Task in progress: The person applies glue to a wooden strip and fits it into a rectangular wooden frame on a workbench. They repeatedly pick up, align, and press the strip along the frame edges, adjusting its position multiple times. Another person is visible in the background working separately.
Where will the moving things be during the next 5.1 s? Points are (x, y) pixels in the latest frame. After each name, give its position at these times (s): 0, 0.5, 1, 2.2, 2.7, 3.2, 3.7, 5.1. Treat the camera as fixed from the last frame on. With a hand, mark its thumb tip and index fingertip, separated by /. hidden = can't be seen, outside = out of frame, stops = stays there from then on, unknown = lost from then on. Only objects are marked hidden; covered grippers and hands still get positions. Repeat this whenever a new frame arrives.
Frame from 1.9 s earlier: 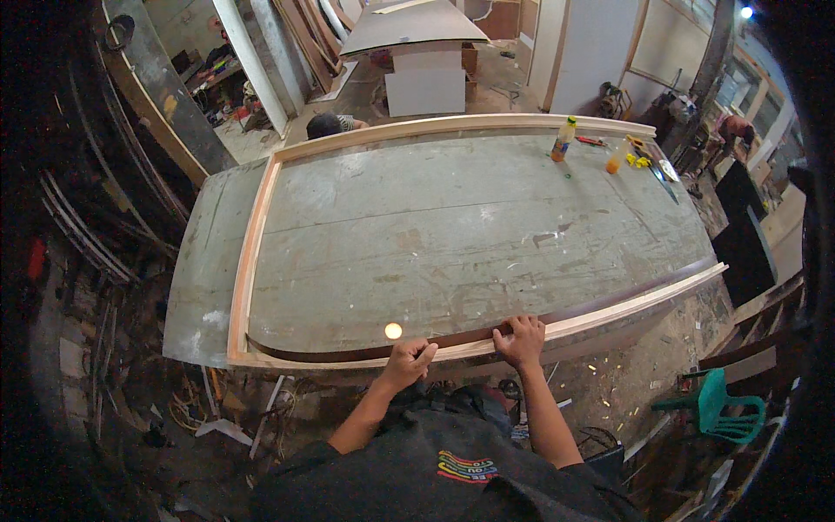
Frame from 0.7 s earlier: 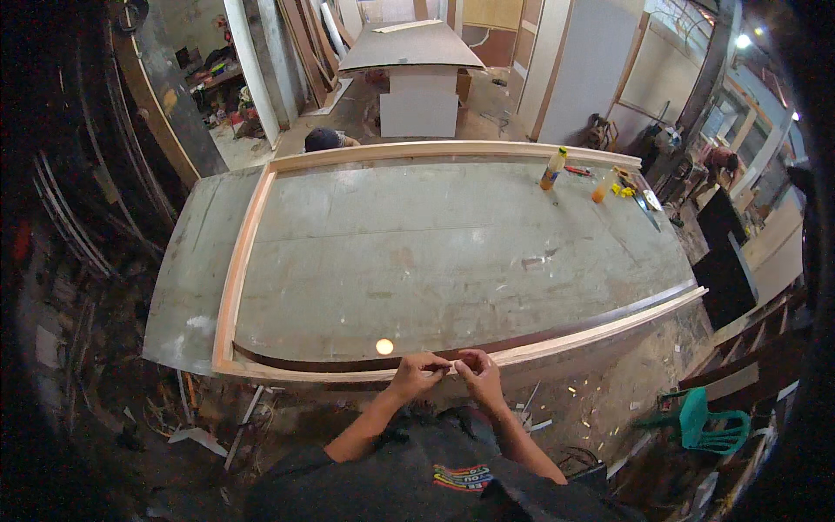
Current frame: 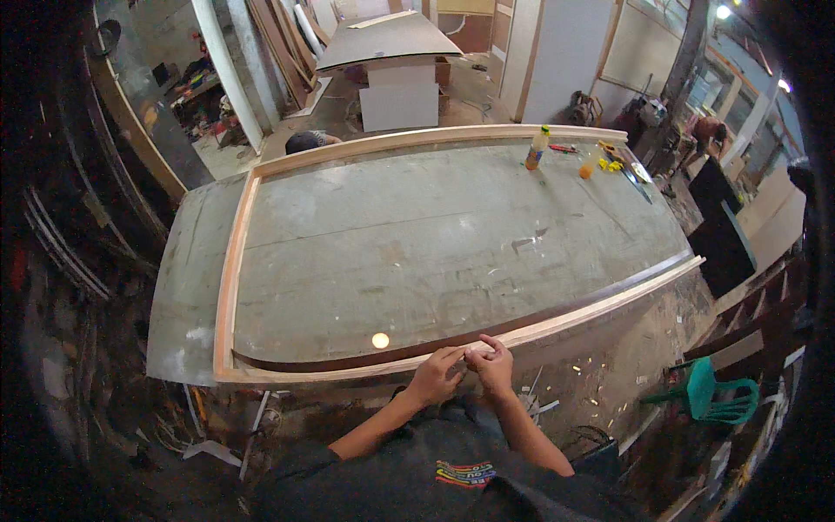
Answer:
long dark brown veneer strip: (470, 337) (470, 337) (470, 337) (465, 336) (470, 337) (468, 339) (461, 342) (515, 336)
left hand: (463, 372)/(465, 351) (456, 372)/(464, 358) (460, 382)/(473, 364) (416, 359)/(395, 328) (408, 341)/(397, 337) (330, 342)/(313, 348) (311, 352)/(293, 356) (484, 362)/(484, 332)
right hand: (467, 351)/(480, 338) (465, 362)/(471, 343) (466, 366)/(470, 349) (512, 352)/(523, 335) (525, 313)/(532, 315) (542, 309)/(552, 312) (529, 313)/(538, 317) (507, 329)/(511, 323)

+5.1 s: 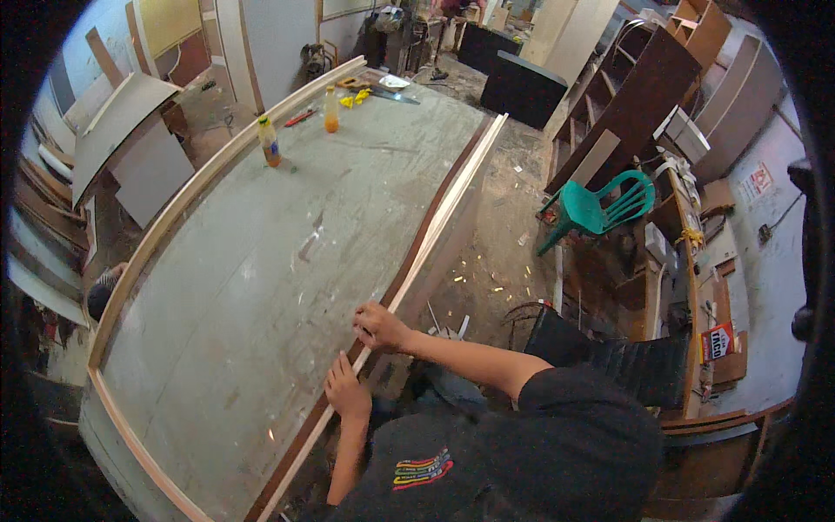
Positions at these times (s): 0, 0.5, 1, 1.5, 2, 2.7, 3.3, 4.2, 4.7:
long dark brown veneer strip: (378, 313) (405, 262) (418, 256) (413, 267) (419, 254) (430, 235) (423, 243) (440, 216) (432, 227)
left hand: (365, 375)/(341, 354) (355, 387)/(337, 368) (351, 397)/(334, 374) (352, 395)/(335, 374) (355, 392)/(334, 375) (347, 404)/(330, 382) stops
right hand: (356, 334)/(355, 326) (439, 174)/(451, 161) (453, 160)/(460, 159) (461, 166)/(469, 162) (462, 160)/(470, 158) (490, 121)/(499, 119) (473, 132)/(482, 134) (503, 104)/(510, 94) (485, 127)/(494, 120)

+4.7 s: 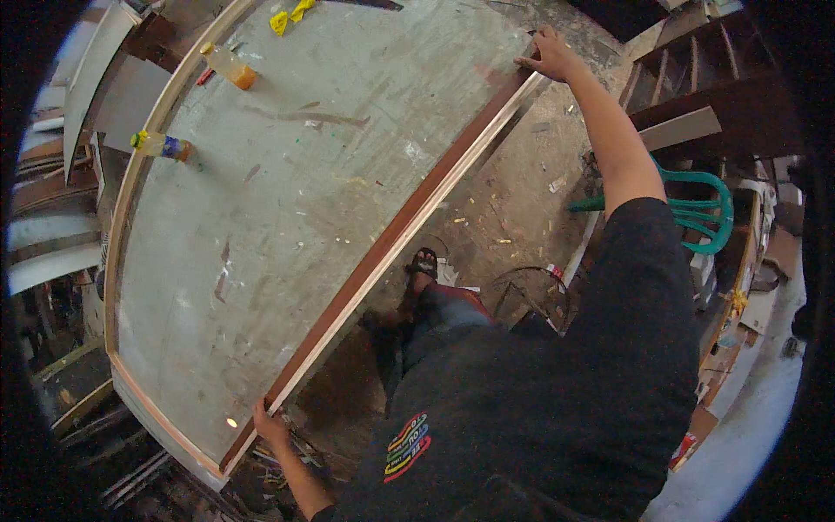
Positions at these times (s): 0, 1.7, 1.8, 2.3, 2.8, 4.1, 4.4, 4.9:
long dark brown veneer strip: (359, 273) (416, 210) (417, 205) (411, 212) (464, 140) (485, 126) (496, 115) (485, 125)
left hand: (277, 412)/(264, 397) (490, 152)/(471, 121) (486, 148)/(471, 122) (484, 153)/(469, 127) (526, 106)/(491, 82) (534, 91)/(509, 81) (535, 88)/(511, 78) (527, 87)/(520, 89)
right hand: (518, 60)/(540, 48) (509, 78)/(519, 70) (509, 77)/(518, 70) (539, 48)/(538, 37) (549, 57)/(541, 56) (549, 56)/(539, 52) (555, 52)/(541, 45) (560, 54)/(549, 55)

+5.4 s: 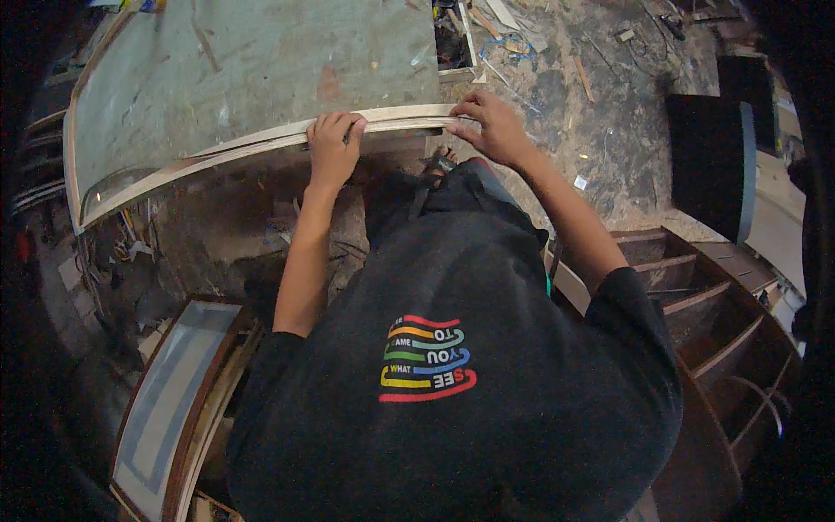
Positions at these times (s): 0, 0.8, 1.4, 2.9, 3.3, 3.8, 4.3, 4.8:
long dark brown veneer strip: (235, 144) (226, 147) (221, 143) (186, 159) (196, 157) (201, 153) (191, 158) (200, 157)
left hand: (365, 123)/(359, 120) (365, 122)/(360, 120) (366, 119)/(360, 108) (358, 110)/(351, 105) (352, 106)/(340, 101) (338, 112)/(325, 108) (320, 118)/(308, 119) (314, 112)/(310, 115)
right hand: (453, 129)/(455, 113) (444, 128)/(451, 116) (457, 110)/(471, 110) (483, 99)/(488, 98) (495, 80)/(508, 86) (496, 82)/(510, 91) (502, 87)/(517, 95) (490, 90)/(494, 96)

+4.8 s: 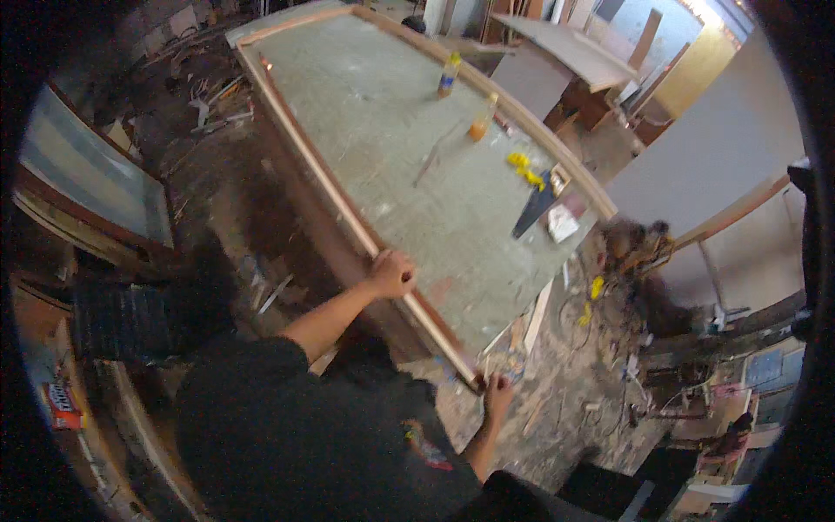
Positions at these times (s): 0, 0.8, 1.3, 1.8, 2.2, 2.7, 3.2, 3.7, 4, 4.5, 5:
long dark brown veneer strip: (342, 196) (324, 170) (325, 152) (335, 186) (317, 164) (315, 157) (291, 127) stops
left hand: (413, 281)/(409, 279) (384, 286)/(396, 259) (275, 184)/(273, 171) (274, 103)/(277, 96) (276, 106)/(276, 107) (270, 80)/(275, 72) (276, 80)/(280, 75) (267, 85)/(268, 86) stops
right hand: (494, 375)/(490, 380) (402, 265)/(418, 270) (413, 278)/(423, 283) (420, 303)/(438, 312) (371, 228)/(384, 237) (361, 215)/(377, 233) (358, 215)/(373, 231) (360, 217)/(369, 232) (360, 220)/(365, 232) (357, 212)/(363, 223) (356, 211)/(361, 220)

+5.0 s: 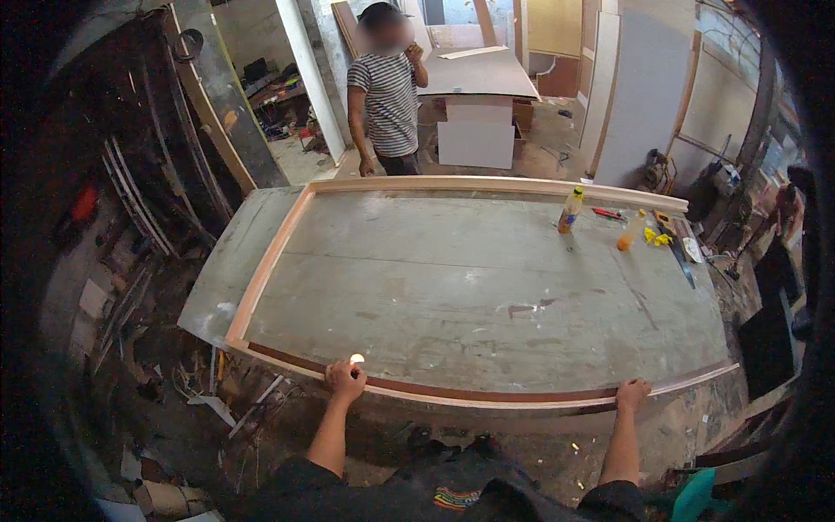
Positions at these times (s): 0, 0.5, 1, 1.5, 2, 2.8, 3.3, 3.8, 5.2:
long dark brown veneer strip: (485, 395) (483, 394) (484, 395) (515, 396) (566, 390) (620, 387) (651, 383) (685, 376) (673, 377)
small pencil: hidden hidden hidden hidden hidden hidden (680, 419) (700, 406) hidden
left hand: (359, 372)/(357, 373) (359, 370)/(353, 370) (358, 369)/(353, 369) (345, 363)/(341, 366) (543, 399)/(542, 373) (633, 394)/(633, 361) (697, 391)/(704, 371) (699, 386)/(700, 373) (691, 376)/(686, 377)
right hand: (627, 384)/(635, 384) (625, 386)/(633, 385) (626, 384)/(633, 384) (621, 381)/(627, 382) (614, 376)/(622, 379) outside (678, 419)/(676, 421) (702, 401)/(697, 403) (708, 374)/(705, 366)

